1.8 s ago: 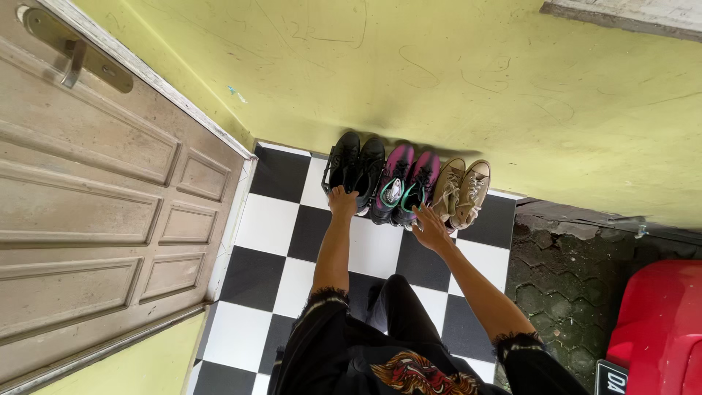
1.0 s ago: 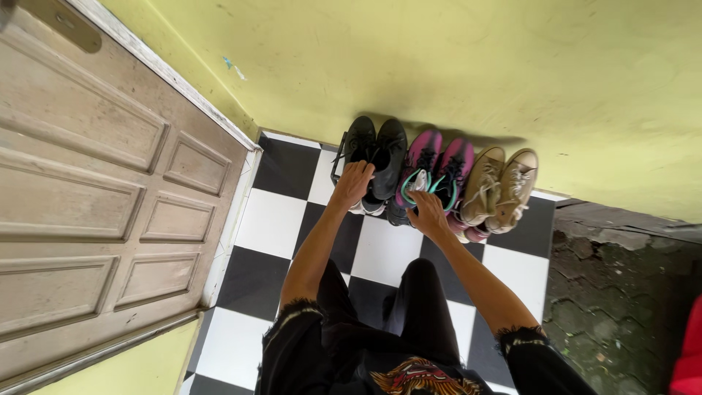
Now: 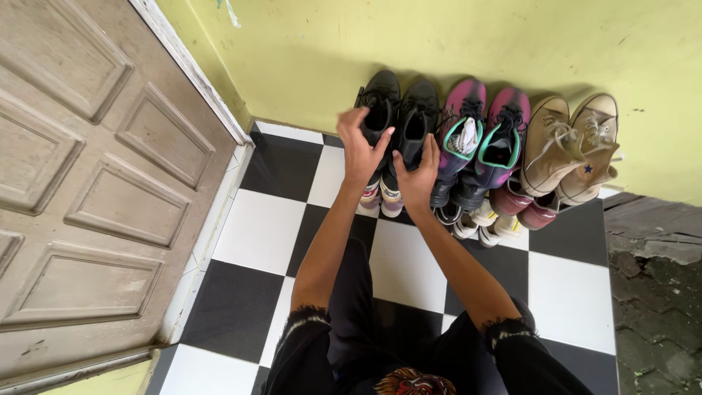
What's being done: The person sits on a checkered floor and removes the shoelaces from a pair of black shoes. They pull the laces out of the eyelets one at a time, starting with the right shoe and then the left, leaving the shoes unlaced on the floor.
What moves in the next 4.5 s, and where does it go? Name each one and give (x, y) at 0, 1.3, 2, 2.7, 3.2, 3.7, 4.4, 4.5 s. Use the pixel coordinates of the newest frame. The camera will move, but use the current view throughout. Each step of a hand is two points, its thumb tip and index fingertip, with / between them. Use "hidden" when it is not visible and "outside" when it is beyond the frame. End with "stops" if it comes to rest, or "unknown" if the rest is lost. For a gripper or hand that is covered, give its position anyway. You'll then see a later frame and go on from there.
black high-top sneaker: (378, 108) (378, 108) (378, 108) (375, 113) (349, 191) (325, 232) (329, 241) (326, 239)
black high-top sneaker: (416, 118) (416, 118) (416, 118) (418, 114) (406, 195) (374, 245) (353, 250) (350, 253)
black shoelace: hidden hidden hidden hidden (412, 168) (378, 222) (358, 237) (355, 239)
left hand: (390, 129)/(364, 110) (380, 119)/(349, 85) (402, 125)/(375, 83) (373, 135)/(359, 129) (348, 231)/(335, 247) (333, 258)/(329, 259) (345, 265)/(331, 259) (351, 261)/(339, 255)
right hand: (397, 154)/(430, 135) (433, 161)/(445, 133) (430, 141)/(472, 95) (429, 117)/(444, 101) (432, 223)/(447, 225) (401, 263)/(410, 264) (366, 279)/(369, 272) (365, 284)/(364, 271)

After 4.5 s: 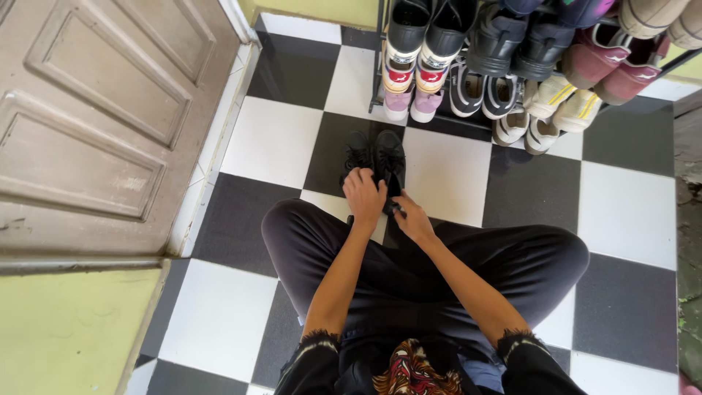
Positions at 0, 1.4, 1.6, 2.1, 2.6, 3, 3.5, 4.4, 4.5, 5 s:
black high-top sneaker: (356, 157) (283, 169) (243, 183) (199, 275) (192, 349) outside outside stops
black high-top sneaker: (389, 167) (311, 153) (280, 162) (234, 229) (227, 290) (224, 328) (258, 322) (228, 274) (227, 273) (245, 285)
black shoelace: (388, 160) (310, 149) (277, 157) (232, 224) (228, 287) (223, 325) (254, 315) (227, 269) (227, 267) (243, 277)
left hand: (381, 183)/(369, 175) (316, 186)/(306, 177) (280, 199)/(270, 191) (246, 262)/(236, 262) (244, 324)/(240, 328) (241, 363)/(229, 375) (272, 327)/(258, 336) (260, 288)/(237, 285) (260, 288)/(238, 285) (231, 289)/(231, 290)
right hand: (393, 210)/(393, 196) (336, 173)/(326, 154) (305, 183)/(291, 163) (263, 236)/(252, 224) (262, 297)/(249, 288) (258, 328)/(245, 318) (294, 304)/(283, 298) (268, 278)/(255, 270) (267, 277)/(253, 269) (260, 265)/(259, 254)

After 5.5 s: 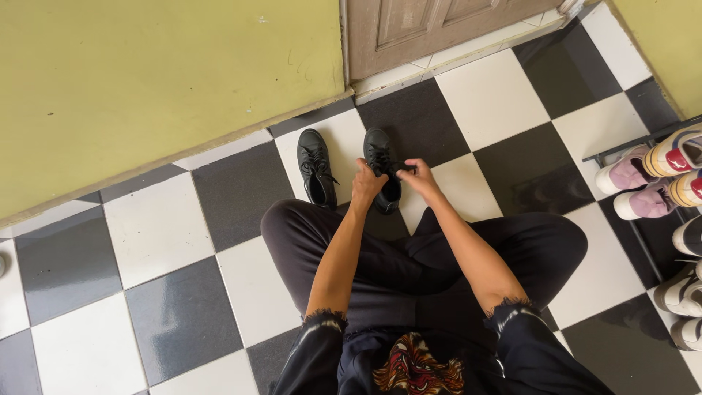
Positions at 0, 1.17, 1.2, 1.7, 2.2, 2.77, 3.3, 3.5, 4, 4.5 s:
black high-top sneaker: (383, 168) (382, 174) (382, 173) (389, 164) (384, 168) (386, 170) (387, 172) (385, 173) (386, 171) (399, 131)
black shoelace: (381, 160) (378, 168) (379, 167) (377, 153) (370, 166) (377, 163) (383, 161) (385, 166) (391, 170) (406, 146)
left hand: (386, 174)/(365, 159) (373, 178)/(373, 185) (374, 179)/(373, 184) (360, 138)/(353, 137) (385, 182)/(389, 174) (395, 181)/(392, 177) (372, 140)/(370, 142) (383, 159)/(375, 167) (391, 196)/(366, 177) (382, 168)/(373, 143)
right hand: (399, 174)/(406, 162) (393, 184)/(393, 162) (391, 182)/(392, 164) (385, 193)/(393, 185) (401, 187)/(412, 175) (404, 190)/(405, 190) (404, 188)/(405, 182) (407, 175)/(399, 176) (411, 156)/(410, 164) (415, 160)/(413, 147)

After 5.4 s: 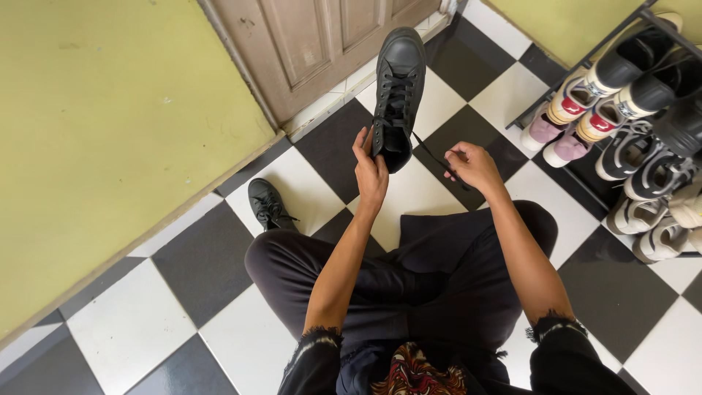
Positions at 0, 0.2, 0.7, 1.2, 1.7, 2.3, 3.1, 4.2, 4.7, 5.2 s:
black high-top sneaker: (271, 208) (271, 208) (271, 208) (294, 193) (492, 120) (588, 275) (684, 322) outside stops
black high-top sneaker: (397, 99) (423, 92) (421, 124) (439, 124) (580, 151) outside (677, 371) outside (669, 394) (686, 389)
black shoelace: (428, 151) (430, 122) (426, 116) (440, 110) (585, 127) outside (694, 370) outside (654, 391) outside
left hand: (375, 156)/(362, 129) (395, 152)/(382, 126) (323, 173)/(273, 174) (291, 190)/(289, 188) (459, 138)/(463, 126) (586, 264)/(587, 266) (639, 327)/(669, 320) outside (638, 386)/(640, 388) (625, 392)/outside
right hand: (447, 153)/(448, 158) (432, 153)/(447, 127) (435, 151)/(432, 138) (460, 152)/(451, 142) (642, 190)/(626, 184) outside (666, 394)/(666, 384) outside outside outside

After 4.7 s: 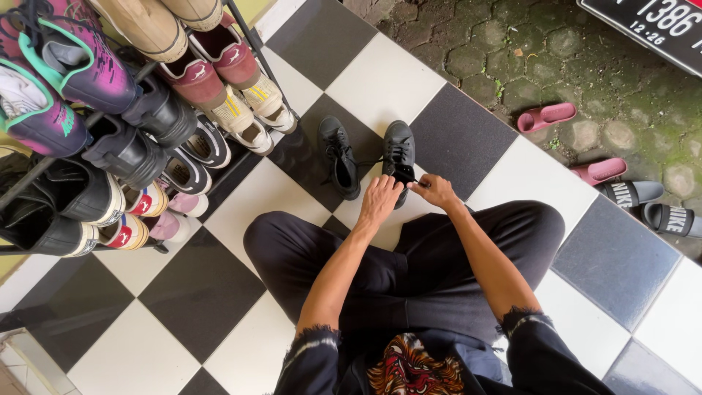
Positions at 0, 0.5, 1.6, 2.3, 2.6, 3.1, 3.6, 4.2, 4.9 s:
black high-top sneaker: (398, 158) (388, 158) (425, 173) (404, 176) (412, 161) (403, 176) (395, 178) stops
black shoelace: (400, 158) (412, 165) (408, 181) (399, 182) (412, 170) (408, 180) (405, 182) (407, 191) (404, 184)
left hand: (394, 189)/(396, 188) (401, 200)/(404, 194) (395, 188)/(389, 165) (380, 194)/(376, 192) (403, 180)/(400, 178) (390, 190)/(388, 201) (410, 180)/(407, 176) (394, 177)/(386, 174) (388, 178)/(384, 171)
right hand: (410, 184)/(421, 186) (435, 161)/(441, 168) (439, 171)/(467, 167) (416, 186)/(422, 175) (422, 174)/(425, 171) (414, 187)/(418, 180) (406, 193)/(411, 182) (420, 214)/(411, 211) (410, 186)/(414, 187)

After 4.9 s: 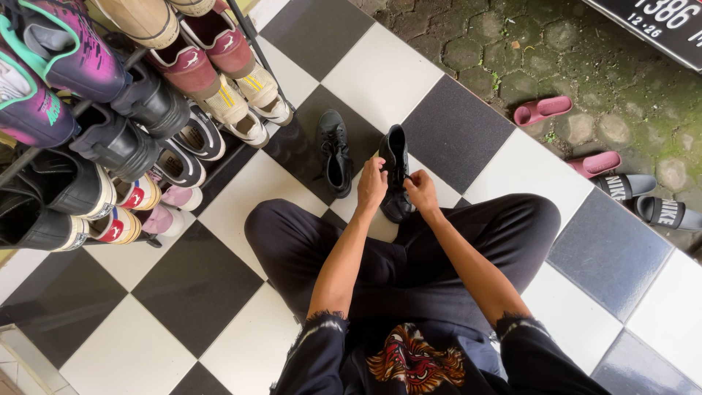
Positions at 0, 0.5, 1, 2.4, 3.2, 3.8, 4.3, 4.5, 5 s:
black shoelace: (400, 177) (401, 191) (396, 180) (404, 179) (413, 183) (419, 168) (402, 172) (409, 171) (417, 177)
left hand: (385, 171)/(380, 164) (388, 168)/(383, 169) (387, 168)/(383, 166) (386, 168)/(380, 152) (392, 161)/(400, 149) (391, 162)/(399, 149) (391, 162)/(399, 148) (390, 162)/(398, 148) (378, 159)/(382, 137)
right hand: (406, 179)/(410, 180) (399, 208)/(402, 209) (400, 168)/(404, 170) (411, 167)/(407, 168) (425, 173)/(431, 170) (443, 161)/(448, 162) (404, 168)/(407, 164) (416, 165)/(419, 163) (433, 168)/(443, 154)

